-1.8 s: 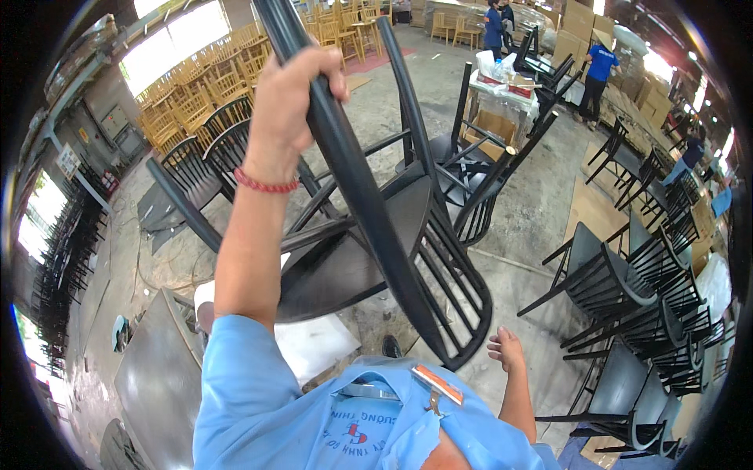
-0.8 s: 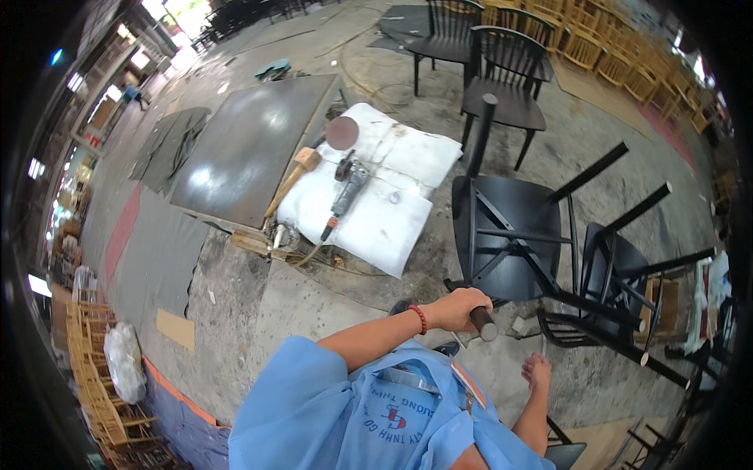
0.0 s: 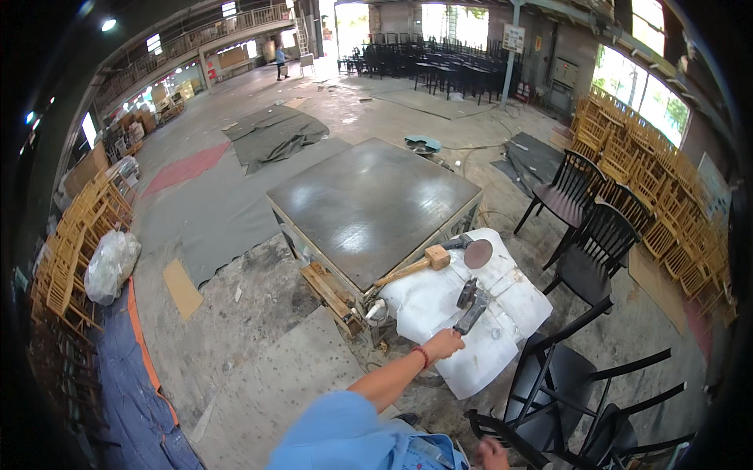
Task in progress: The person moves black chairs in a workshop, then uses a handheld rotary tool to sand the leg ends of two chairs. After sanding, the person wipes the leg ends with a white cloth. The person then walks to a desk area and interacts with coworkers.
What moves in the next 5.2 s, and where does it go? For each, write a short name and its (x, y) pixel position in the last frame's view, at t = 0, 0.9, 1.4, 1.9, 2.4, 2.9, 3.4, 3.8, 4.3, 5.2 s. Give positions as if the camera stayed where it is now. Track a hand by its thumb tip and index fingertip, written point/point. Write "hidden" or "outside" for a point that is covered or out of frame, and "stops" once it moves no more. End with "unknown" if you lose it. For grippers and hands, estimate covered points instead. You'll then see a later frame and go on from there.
black spindle-back chair: (548, 394) (548, 394) (548, 394) (549, 395) (549, 395) (550, 397) (552, 396) (555, 398) (565, 412) (600, 412)
gray angle grinder: (472, 311) outside outside outside outside outside outside outside hidden hidden
left hand: (465, 345)/(456, 346) outside outside/(544, 448) outside/(534, 460) (523, 469)/(534, 461) (523, 469)/(534, 461) outside/(534, 461) (525, 460)/(532, 450) outside/(502, 449) outside
right hand: (479, 445)/(482, 439) outside outside outside outside outside outside outside unknown

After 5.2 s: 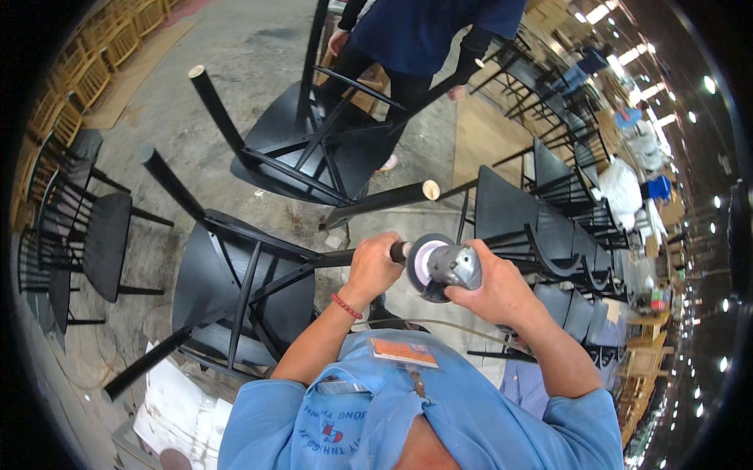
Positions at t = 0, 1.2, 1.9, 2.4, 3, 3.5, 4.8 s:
black spindle-back chair: (244, 294) (241, 283) (220, 306) (209, 315) (208, 317) (207, 320) (220, 328)
gray angle grinder: (461, 273) (488, 267) (226, 137) (190, 140) (204, 127) (190, 138) (79, 297)
left hand: (405, 258)/(398, 251) (400, 263)/(394, 248) (191, 153)/(174, 150) (185, 164)/(176, 162) (185, 170)/(175, 167) (183, 170)/(174, 167) (183, 328)/(182, 344)
right hand: (453, 290)/(468, 248) (470, 276)/(492, 238) (205, 172)/(217, 110) (161, 162)/(177, 122) (173, 148)/(190, 99) (157, 160)/(179, 107) (82, 325)/(71, 281)

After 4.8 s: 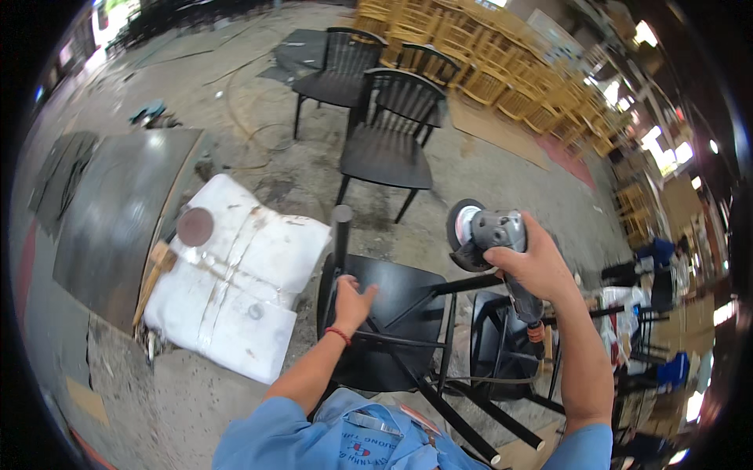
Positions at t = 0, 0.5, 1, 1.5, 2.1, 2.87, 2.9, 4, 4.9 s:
gray angle grinder: (506, 253) (395, 222) (396, 214) (393, 213) (414, 215) outside outside (209, 290) (208, 293)
left hand: (379, 287)/(353, 278) (365, 226)/(356, 208) (366, 220)/(356, 212) (365, 219)/(354, 213) (365, 218)/(356, 212) (387, 410)/(383, 387) (395, 450)/(400, 423) (220, 310)/(219, 309) (169, 361)/(173, 355)
right hand: (491, 255)/(501, 231) (384, 239)/(390, 201) (383, 229)/(391, 190) (382, 223)/(390, 185) (392, 222)/(408, 183) outside outside outside (222, 420)/(222, 403)

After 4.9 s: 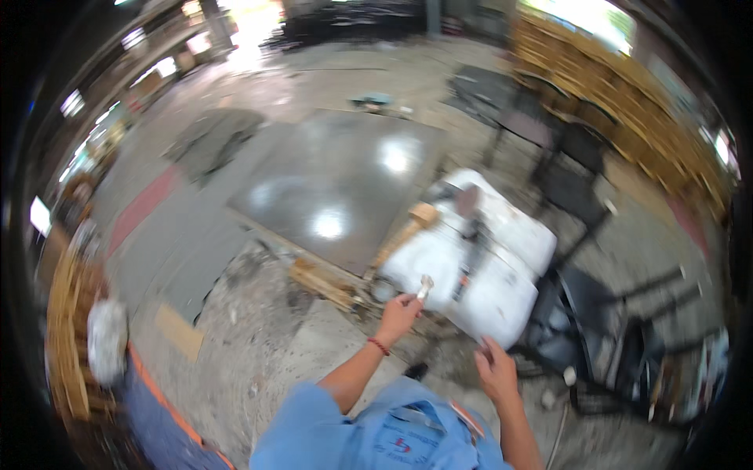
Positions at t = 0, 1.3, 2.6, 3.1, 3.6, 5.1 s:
white cloth-wrapped applicator stick: (422, 290) (584, 386) (656, 420) (657, 416) (693, 285) (616, 201)
left hand: (422, 302)/(419, 300) (550, 385)/(561, 370) (543, 382)/(546, 369) (542, 382)/(546, 371) (548, 386)/(548, 372) (555, 385)/(553, 370)
right hand: (479, 358)/(484, 342) (574, 392)/(586, 385) (653, 419)/(652, 419) (655, 417)/(656, 417) (693, 284)/(692, 285) (614, 200)/(611, 198)

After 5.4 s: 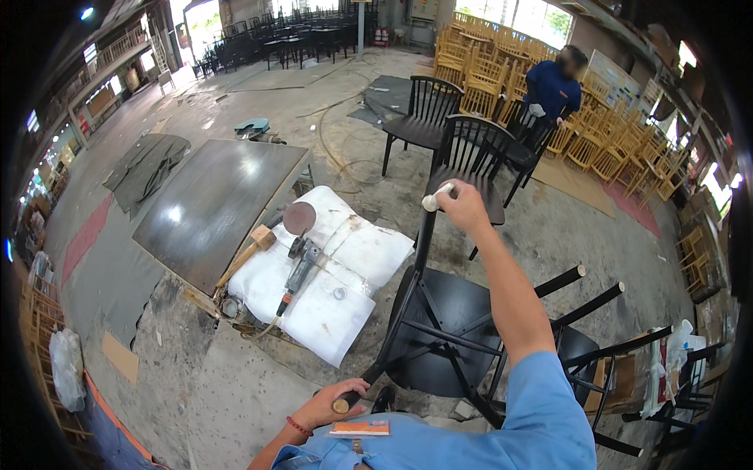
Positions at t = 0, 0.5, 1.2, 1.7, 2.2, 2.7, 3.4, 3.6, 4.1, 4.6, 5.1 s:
white cloth-wrapped applicator stick: (439, 196) (437, 188) (343, 296) (242, 331) (236, 306) (227, 307) hidden hidden hidden hidden hidden
left hand: (366, 411)/(364, 395) (367, 410)/(366, 394) (340, 294)/(357, 297) (247, 337)/(244, 336) (238, 310)/(233, 308) (232, 314)/(221, 316) (452, 464)/(437, 461) (488, 461)/(479, 459) (509, 437)/(503, 440) (529, 460)/(522, 462) (536, 469)/(524, 469)
right hand: (439, 195)/(441, 192) (436, 189)/(442, 187) (341, 309)/(343, 288) (396, 432)/(398, 433) (363, 448)/(365, 448) outside outside outside outside (668, 393)/(671, 388) (661, 384)/(663, 375)

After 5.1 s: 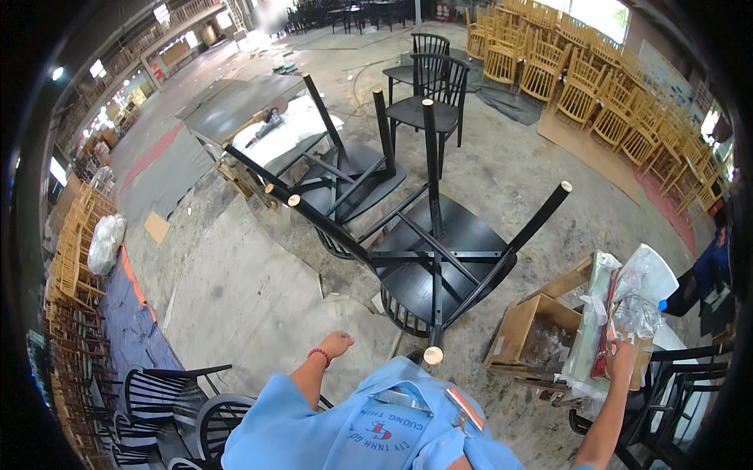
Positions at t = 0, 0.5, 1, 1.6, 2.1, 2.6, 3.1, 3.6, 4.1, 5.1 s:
orange ID badge in clear holder: (612, 337) (628, 333) (649, 341) (658, 351) (682, 243) (614, 226) (597, 194) (629, 203) hidden hidden
left hand: (358, 337)/(352, 334) (415, 277)/(407, 275) (539, 301)/(529, 294) unknown
right hand: (609, 357)/(615, 343) (633, 344)/(637, 338) (657, 347)/(655, 346) (665, 358)/(669, 360) (689, 245)/(689, 243) (620, 225)/(620, 226) (600, 193)/(603, 194) (630, 223)/(629, 230) (650, 251)/(646, 258) (698, 268)/(696, 272)

